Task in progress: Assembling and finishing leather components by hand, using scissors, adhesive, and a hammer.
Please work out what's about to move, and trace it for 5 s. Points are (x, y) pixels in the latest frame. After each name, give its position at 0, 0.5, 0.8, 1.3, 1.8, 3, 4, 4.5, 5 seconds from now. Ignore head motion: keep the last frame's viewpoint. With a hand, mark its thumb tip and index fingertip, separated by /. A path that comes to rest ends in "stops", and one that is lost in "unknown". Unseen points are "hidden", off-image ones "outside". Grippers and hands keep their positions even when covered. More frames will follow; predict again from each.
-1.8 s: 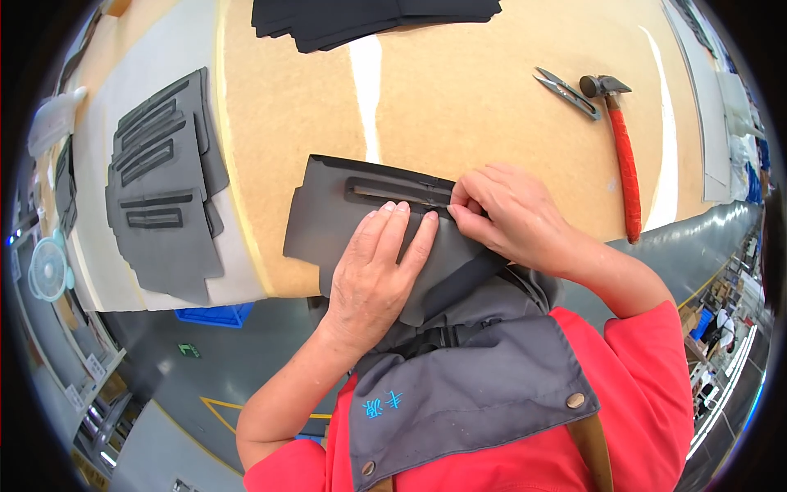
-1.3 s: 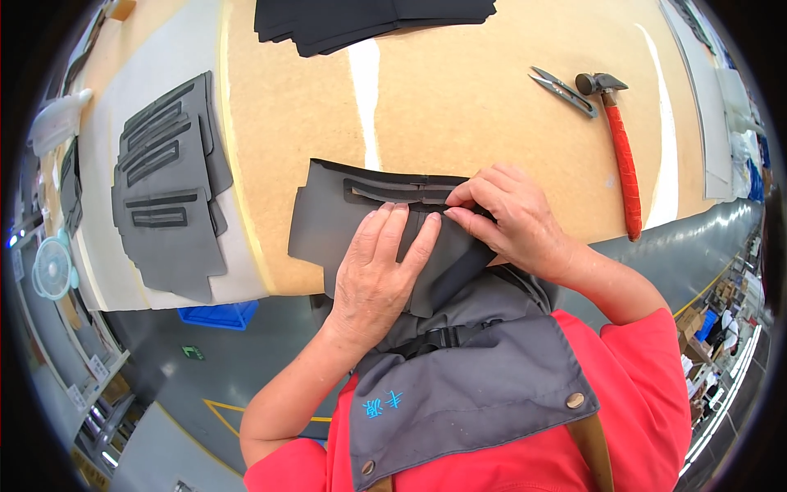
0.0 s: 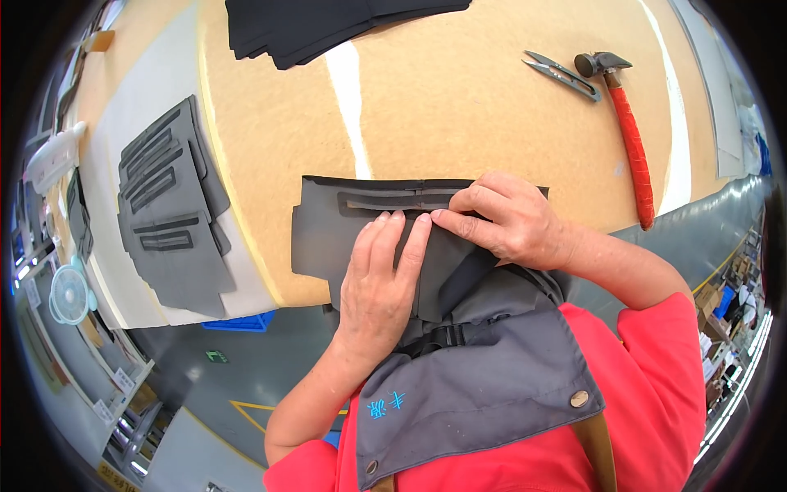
grey leather panel with zipper slot: (430, 248) (431, 249) (434, 249) (436, 250) (399, 237) (387, 233) (391, 240) stops
left hand: (393, 259)/(425, 217) (405, 258)/(424, 218) (401, 258)/(427, 221) (401, 258)/(432, 218) (395, 254)/(421, 212) (434, 261)/(457, 218) (440, 268)/(468, 229) (446, 271)/(468, 232) (449, 270)/(472, 230)
right hand: (471, 230)/(440, 213) (473, 233)/(441, 212) (480, 233)/(450, 212) (486, 233)/(457, 214) (481, 239)/(448, 211) (497, 226)/(484, 214) (516, 239)/(489, 225) stops

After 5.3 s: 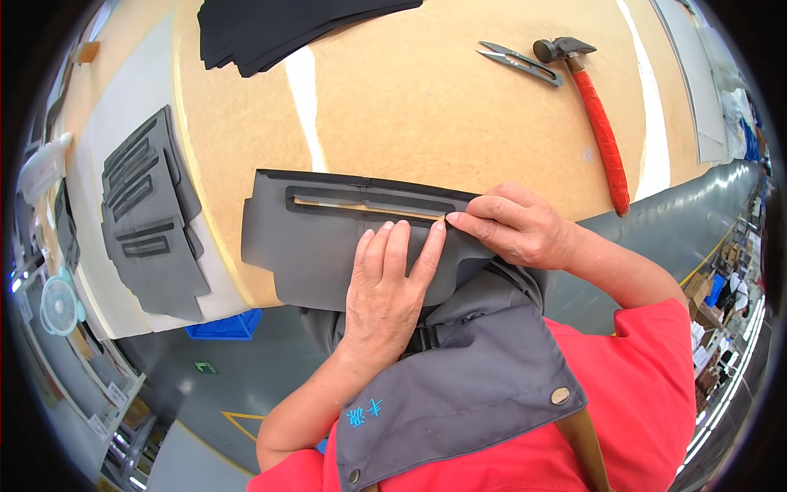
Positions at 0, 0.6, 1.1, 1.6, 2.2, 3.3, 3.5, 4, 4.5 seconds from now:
grey leather panel with zipper slot: (352, 240) (333, 217) (310, 156) (352, 160) (351, 140) (358, 143) (359, 142) (357, 147) (361, 151)
left hand: (401, 267)/(440, 225) (379, 265)/(419, 236) (305, 187)/(291, 165) (252, 213)/(261, 195) (284, 222)/(274, 209) (291, 225)/(285, 223) (296, 223)/(286, 224) (288, 245)/(286, 231) (304, 262)/(301, 228)
right hand: (482, 226)/(457, 216) (468, 228)/(446, 216) (364, 141)/(361, 133) (384, 207)/(392, 199) (336, 220)/(337, 215) (356, 227)/(306, 228) (355, 226)/(306, 228) (351, 228)/(307, 225) (367, 230)/(322, 224)

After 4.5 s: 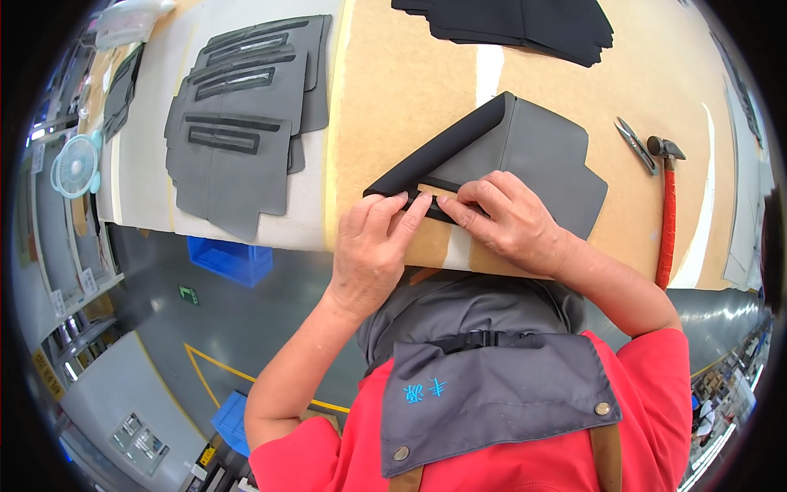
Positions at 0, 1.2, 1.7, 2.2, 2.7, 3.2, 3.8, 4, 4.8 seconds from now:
grey leather panel with zipper slot: (504, 155) (492, 157) (493, 160) (493, 163) (494, 166) (495, 167) (494, 168) stops
left hand: (397, 228)/(416, 194) (413, 239)/(437, 200) (421, 247)/(451, 205) (428, 249)/(459, 210) (440, 255)/(464, 217) (443, 257)/(463, 219) (443, 260)/(466, 224) (443, 262)/(466, 225) (436, 260)/(460, 225)
right hand: (476, 223)/(445, 199) (483, 215)/(470, 197) (494, 223)/(477, 212) (501, 234)/(486, 217) (508, 240)/(492, 220) (506, 233)/(486, 214) (507, 251)/(486, 223) stops

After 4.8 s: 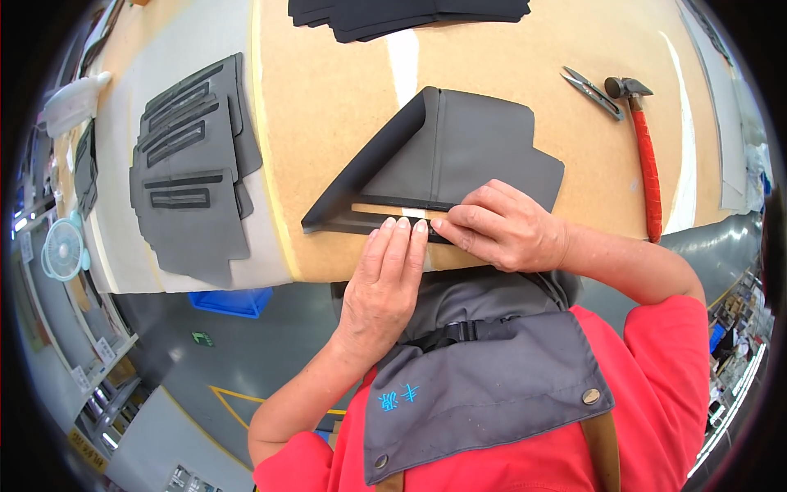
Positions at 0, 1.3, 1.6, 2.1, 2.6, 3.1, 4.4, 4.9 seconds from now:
grey leather panel with zipper slot: (437, 162) (433, 166) (431, 165) (431, 167) (433, 167) (434, 165) (436, 153) (461, 149)
left hand: (404, 264)/(417, 224) (407, 264)/(432, 224) (409, 264)/(435, 224) (414, 265)/(441, 226) (426, 269)/(451, 227) (443, 269)/(465, 230) (473, 259)/(496, 220) (429, 245)/(444, 208)
right hand: (467, 238)/(444, 221) (477, 238)/(452, 222) (478, 240)/(458, 222) (488, 240)/(465, 222) (497, 242)/(475, 228) (508, 240)/(487, 224) (525, 218)/(508, 198) (496, 224)/(465, 206)

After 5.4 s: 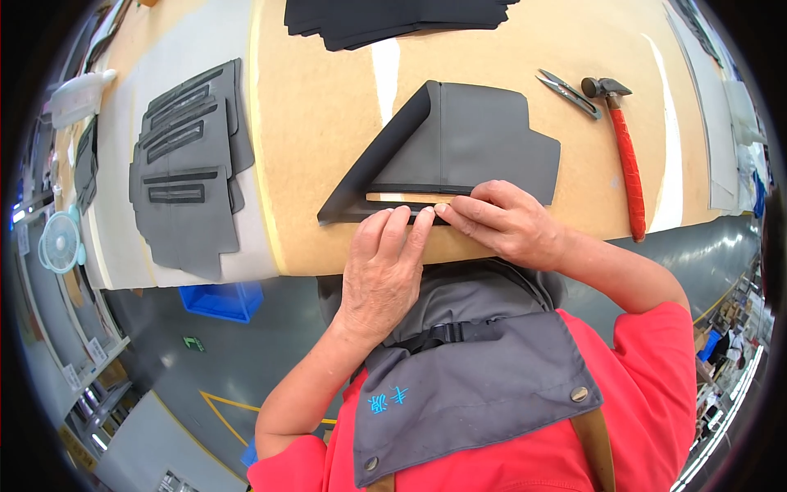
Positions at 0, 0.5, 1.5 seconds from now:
grey leather panel with zipper slot: (440, 151) (441, 153) (427, 141)
red-handled hammer: (623, 148) (624, 143) (530, 190)
left hand: (408, 248)/(430, 210) (413, 240)/(431, 203) (424, 233)/(428, 210)
right hand: (480, 232)/(445, 206) (618, 147)/(635, 136) (527, 205)/(508, 166)

